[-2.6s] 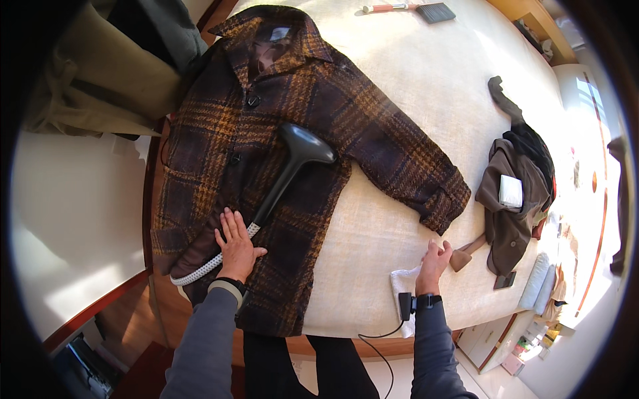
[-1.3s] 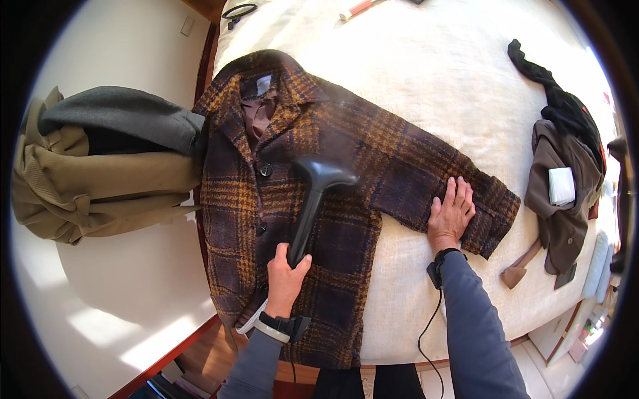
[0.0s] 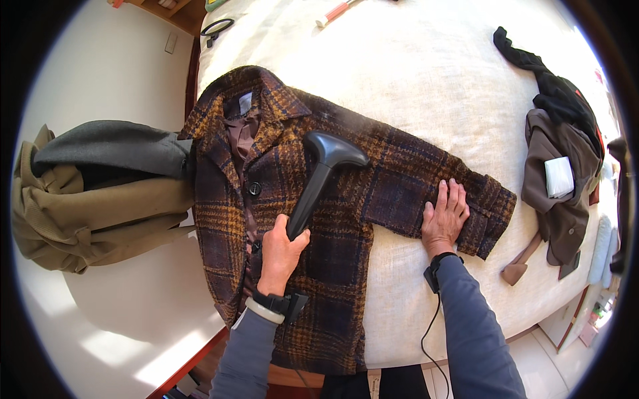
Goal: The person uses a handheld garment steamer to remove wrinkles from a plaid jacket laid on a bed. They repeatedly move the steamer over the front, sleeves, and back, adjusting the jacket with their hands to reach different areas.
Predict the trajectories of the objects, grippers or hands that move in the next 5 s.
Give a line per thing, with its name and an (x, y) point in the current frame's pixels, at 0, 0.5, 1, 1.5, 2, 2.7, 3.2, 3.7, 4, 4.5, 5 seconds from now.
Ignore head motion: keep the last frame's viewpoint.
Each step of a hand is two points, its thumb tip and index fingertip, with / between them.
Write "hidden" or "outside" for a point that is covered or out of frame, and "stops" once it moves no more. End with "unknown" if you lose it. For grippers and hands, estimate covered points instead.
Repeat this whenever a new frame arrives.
black handheld garment steamer: (323, 168) (329, 174) (339, 195) (372, 182) (401, 187) (414, 194) (395, 185) (366, 172) (413, 197) (344, 174) (303, 171)
left hand: (309, 227)/(295, 225) (319, 231)/(303, 228) (315, 247)/(301, 239) (343, 226)/(330, 211) (356, 230)/(340, 211) (363, 233)/(344, 211) (351, 225)/(337, 211) (341, 222)/(330, 204) (374, 239)/(376, 212) (334, 232)/(324, 206) (302, 229)/(283, 208)

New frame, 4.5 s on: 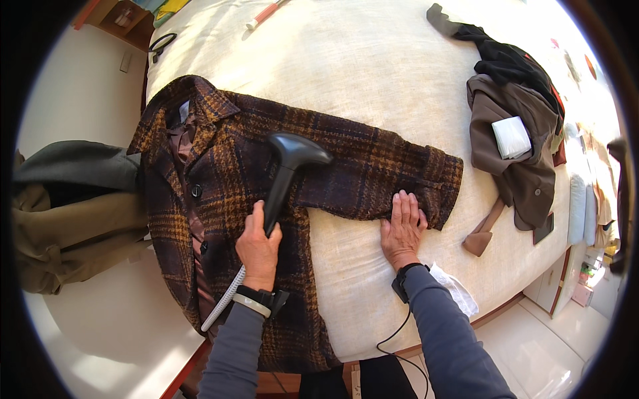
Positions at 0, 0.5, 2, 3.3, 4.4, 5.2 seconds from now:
black handheld garment steamer: (287, 169) (243, 172) (269, 309) (245, 326) (187, 347) (205, 291)
brown plaid jacket: (230, 207) (230, 207) (230, 207) (230, 207) (250, 251) (243, 250)
left hand: (277, 225)/(262, 199) (247, 225)/(225, 207) (273, 346)/(255, 338) (255, 360)/(242, 356) (207, 376)/(204, 373) (222, 328)/(212, 326)
right hand: (384, 221)/(397, 194) (388, 221)/(400, 194) (394, 208)/(403, 184) (354, 322)/(357, 299) (316, 343)/(317, 343) (302, 324)/(308, 308)

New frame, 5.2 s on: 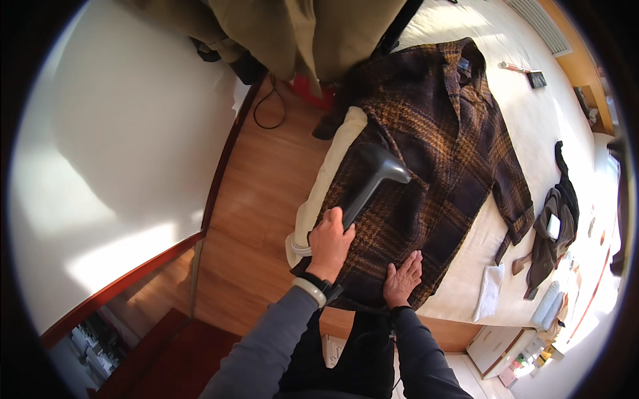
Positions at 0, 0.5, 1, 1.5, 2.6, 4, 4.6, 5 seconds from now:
black handheld garment steamer: (375, 181) (378, 205) (372, 210) (382, 170) (367, 182) (377, 187) (447, 191) (448, 180)
brown plaid jacket: (419, 180) (419, 180) (419, 180) (419, 180) (419, 180) (400, 173) (393, 164) (395, 166)
left hand: (351, 229)/(338, 220) (349, 247)/(338, 234) (343, 249)/(332, 236) (355, 217)/(345, 203) (341, 228)/(330, 214) (350, 230)/(343, 219) (413, 237)/(399, 221) (420, 223)/(409, 199)
right hand: (390, 265)/(415, 251) (385, 266)/(411, 253) (380, 265)/(407, 252) (376, 264)/(404, 251) (408, 268)/(423, 251) (431, 270)/(430, 268) (411, 261)/(421, 261) (411, 261)/(422, 262)

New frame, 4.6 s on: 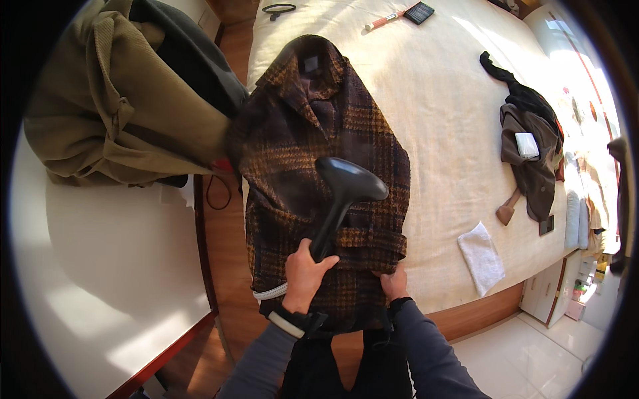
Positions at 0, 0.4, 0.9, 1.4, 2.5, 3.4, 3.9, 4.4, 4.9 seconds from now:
black handheld garment steamer: (341, 199) (354, 183) (355, 192) (368, 168) (216, 294) (273, 331) (231, 348) (234, 335) (234, 308)
brown plaid jacket: (321, 190) (326, 189) (324, 192) (324, 192) (324, 192) (320, 192) (375, 232) (554, 267) (538, 251)
left hand: (333, 257)/(316, 248) (349, 236)/(328, 220) (280, 298)/(279, 285) (311, 309)/(308, 287) (242, 336)/(236, 330) (299, 370)/(287, 367) (274, 385)/(262, 382) (277, 384)/(266, 379) (271, 374)/(260, 362)
right hand: (375, 270)/(390, 265) (378, 269)/(393, 265) (329, 275)/(350, 259) (332, 214)/(348, 208) (446, 283)/(468, 266) (396, 236)/(393, 237) (502, 269)/(483, 238) unknown

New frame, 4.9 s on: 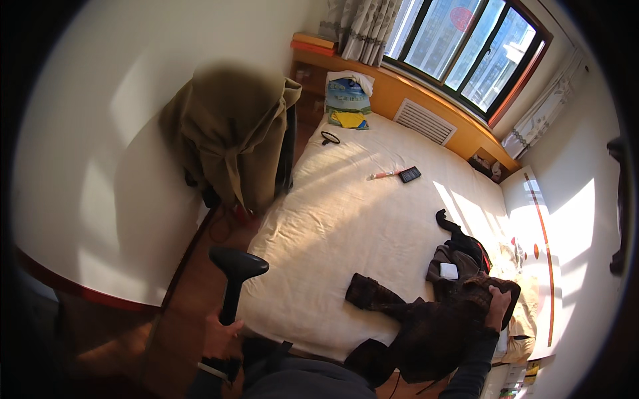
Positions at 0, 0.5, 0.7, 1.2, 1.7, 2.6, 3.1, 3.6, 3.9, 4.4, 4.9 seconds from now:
black handheld garment steamer: (235, 279) (211, 290) (212, 293) (216, 301) (211, 284) (227, 293) (229, 299) (229, 295) (241, 299) (256, 298) (257, 300)
brown plaid jacket: (439, 329) (344, 242) (344, 242) (342, 242) (337, 246) (330, 259) (326, 265) (324, 265) (322, 267) (330, 266) (323, 265)
left hand: (242, 321)/(236, 315) (229, 328)/(222, 323) (228, 331)/(221, 326) (230, 337)/(222, 332) (224, 324)/(216, 318) (235, 329)/(227, 324) (237, 333)/(230, 328) (235, 332)/(229, 325) (243, 333)/(236, 326) (256, 330)/(248, 326) (256, 334)/(247, 330)
right hand: (490, 286)/(498, 279) (290, 306)/(297, 282) (334, 320)/(349, 299) (323, 309)/(336, 285) (248, 368)/(238, 350) (286, 342)/(293, 328) (280, 322)/(282, 305) (282, 328)/(291, 315) (372, 338)/(387, 324) (370, 370)/(374, 363) (360, 304)/(370, 302)

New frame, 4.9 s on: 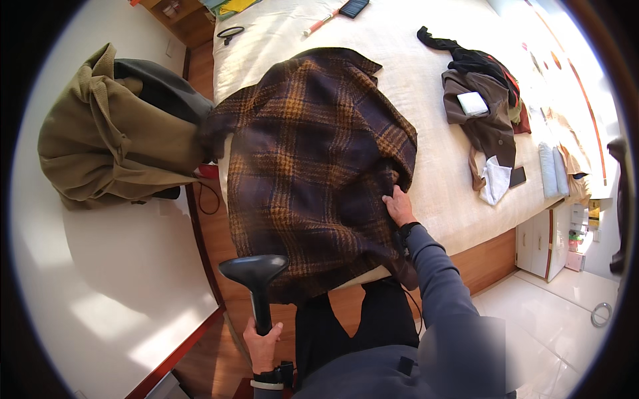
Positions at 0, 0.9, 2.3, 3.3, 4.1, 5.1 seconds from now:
black handheld garment steamer: (258, 286) (278, 267) (280, 262) (284, 253) (288, 253) (293, 245)
left hand: (280, 323)/(269, 324) (291, 305)/(280, 305) (287, 301)/(279, 299) (289, 294)/(283, 291) (292, 292)/(284, 290) (294, 282)/(288, 280)
right hand: (384, 196)/(394, 186) (434, 135)/(428, 124) (350, 278)/(342, 273) (400, 221)/(415, 213) (399, 242)/(397, 235) (342, 226)/(348, 206)

